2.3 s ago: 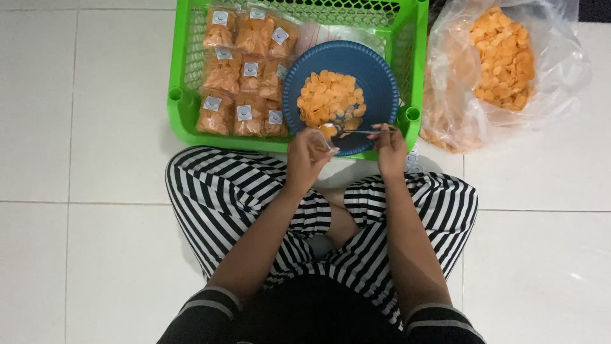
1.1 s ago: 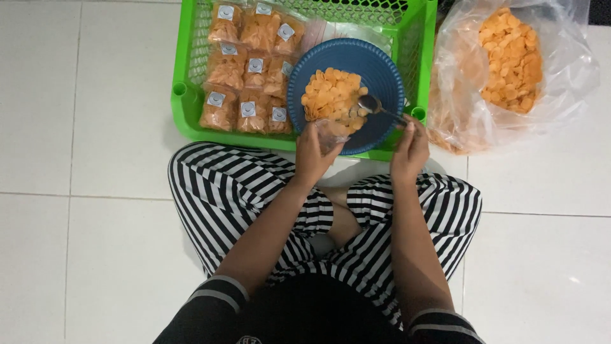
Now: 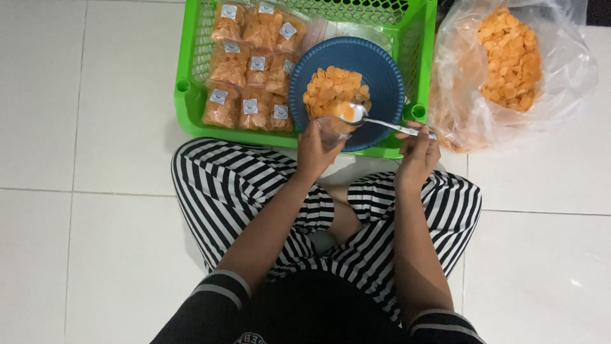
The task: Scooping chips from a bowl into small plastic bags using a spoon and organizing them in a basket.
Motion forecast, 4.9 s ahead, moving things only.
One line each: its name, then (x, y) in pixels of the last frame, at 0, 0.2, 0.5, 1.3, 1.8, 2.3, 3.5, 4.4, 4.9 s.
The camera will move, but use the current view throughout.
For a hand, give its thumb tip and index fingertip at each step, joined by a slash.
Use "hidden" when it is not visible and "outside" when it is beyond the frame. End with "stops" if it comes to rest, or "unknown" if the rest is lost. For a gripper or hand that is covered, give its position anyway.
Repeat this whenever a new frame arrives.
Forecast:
metal spoon: (385, 124) (376, 129) (387, 109) (366, 119) (385, 123) (382, 118) (349, 124) stops
small clear plastic bag: (331, 133) (331, 135) (331, 134) (326, 133) (330, 133) (329, 135) (358, 155) (356, 165) (357, 167)
left hand: (345, 137)/(326, 127) (347, 139)/(326, 126) (346, 139)/(326, 128) (343, 135)/(322, 122) (345, 139)/(327, 121) (347, 136)/(330, 127) (340, 177)/(339, 153) (337, 182)/(343, 162) (337, 190)/(338, 166)
right hand: (427, 127)/(409, 123) (416, 133)/(398, 128) (419, 123)/(405, 113) (396, 122)/(382, 119) (425, 132)/(408, 125) (413, 138)/(403, 126) (363, 171)/(357, 167) (361, 168)/(363, 166) (349, 164)/(361, 148)

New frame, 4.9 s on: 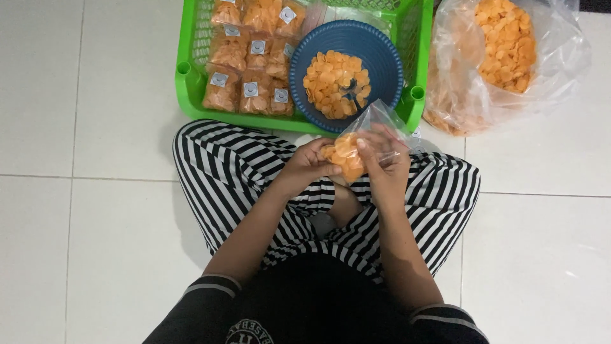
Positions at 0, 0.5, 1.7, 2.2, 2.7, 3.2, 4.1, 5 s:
small clear plastic bag: (363, 145) (352, 146) (328, 149) (326, 149) (331, 151) (341, 151) (316, 141) (328, 129)
left hand: (342, 170)/(343, 146) (330, 161)/(331, 135) (318, 143)/(328, 148) (314, 144)/(326, 132) (320, 144)/(338, 132) (333, 149)/(344, 127) (325, 142)/(318, 134) (341, 132)/(327, 125)
right hand: (356, 139)/(368, 124) (350, 141)/(358, 127) (342, 144)/(345, 132) (326, 158)/(335, 150) (343, 149)/(336, 144) (363, 143)/(347, 144) (384, 120)/(384, 114) (363, 118)/(371, 120)

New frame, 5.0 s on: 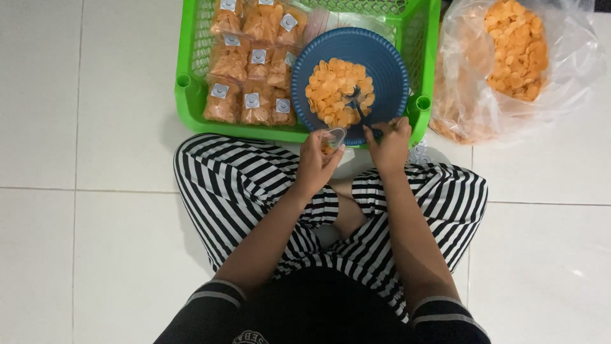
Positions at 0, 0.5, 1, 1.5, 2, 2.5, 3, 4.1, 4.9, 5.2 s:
metal spoon: (361, 111) (380, 110) (364, 123) (382, 120) (378, 135) (393, 110) (378, 117) (379, 135) (385, 110) (363, 122)
right hand: (366, 128)/(374, 130) (398, 115)/(392, 118) (390, 115)/(378, 121) (422, 123)/(405, 122) (430, 125)/(411, 129) (439, 120)/(422, 113) (403, 116)/(392, 119) (427, 128)/(406, 129) (402, 113)/(396, 113) (389, 117)/(377, 123)

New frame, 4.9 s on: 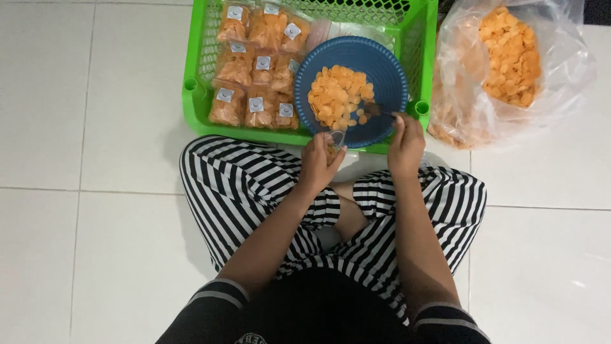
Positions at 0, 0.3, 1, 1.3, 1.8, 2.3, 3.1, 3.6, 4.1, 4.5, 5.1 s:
metal spoon: (385, 113) (362, 126) (371, 123) (375, 138) (389, 114) (356, 131) (368, 136) (383, 118) (356, 127) (362, 126) (376, 145)
right hand: (401, 117)/(395, 117) (389, 121)/(377, 127) (413, 128)/(394, 125) (423, 139)/(401, 136) (415, 129)/(406, 120) (379, 131)/(367, 131) (413, 138)/(393, 135) (424, 129)/(406, 122) (379, 129)/(366, 129) (398, 132)/(381, 128) (421, 150)/(401, 147)

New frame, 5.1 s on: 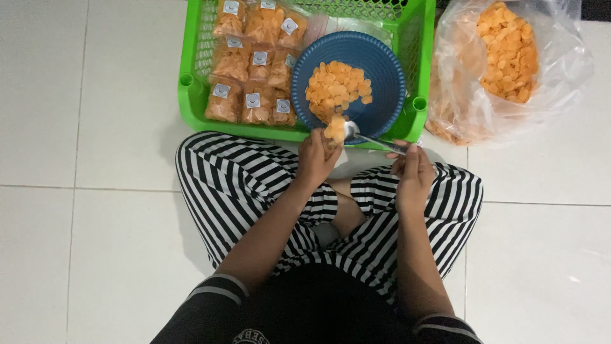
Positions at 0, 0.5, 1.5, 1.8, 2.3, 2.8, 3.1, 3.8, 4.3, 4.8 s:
metal spoon: (372, 140) (380, 124) (353, 122) stops
small clear plastic bag: (330, 143) (331, 142) (363, 158) (356, 165) (360, 172) (358, 166) (350, 164) (348, 166) (341, 167) (341, 166)
left hand: (341, 144)/(325, 135) (341, 141)/(328, 136) (345, 170)/(340, 150) (339, 170)/(337, 163) (348, 183)/(344, 174) (352, 182)/(351, 165) (349, 174)/(352, 160) (348, 174)/(351, 161) (340, 166)/(345, 158) (341, 164)/(345, 158)
right hand: (417, 145)/(397, 143) (414, 141)/(400, 132) (355, 171)/(361, 151) (351, 167)/(350, 155) (368, 160)/(369, 153) (379, 150)/(366, 145) (363, 152)/(357, 145) (364, 152)/(373, 147) (348, 161)/(351, 150) (344, 158)/(354, 145)

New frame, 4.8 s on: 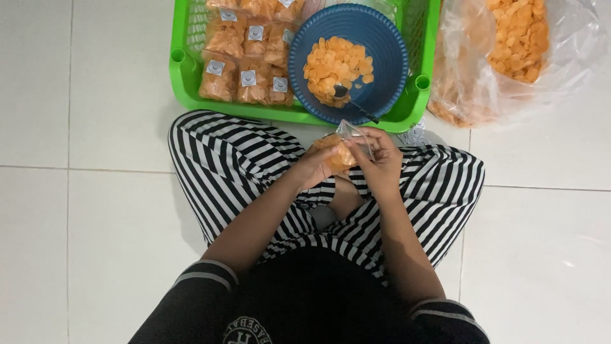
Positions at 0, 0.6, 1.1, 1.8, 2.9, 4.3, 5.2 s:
metal spoon: (356, 105) (356, 105) (356, 105) (356, 105) (345, 101) (362, 123) (344, 103)
small clear plastic bag: (343, 149) (331, 138) (322, 141) (324, 138) (329, 128) (324, 124) (331, 138)
left hand: (342, 147)/(347, 142) (352, 161)/(335, 118) (339, 147)/(319, 138) (334, 141)/(325, 123) (344, 133)/(329, 115) (342, 126)/(320, 112) (334, 137)/(327, 106)
right hand: (346, 141)/(357, 127) (339, 138)/(337, 135) (324, 137)/(332, 119) (312, 145)/(320, 123) (367, 110)/(361, 106) (396, 139)/(384, 129) (326, 152)/(338, 123)

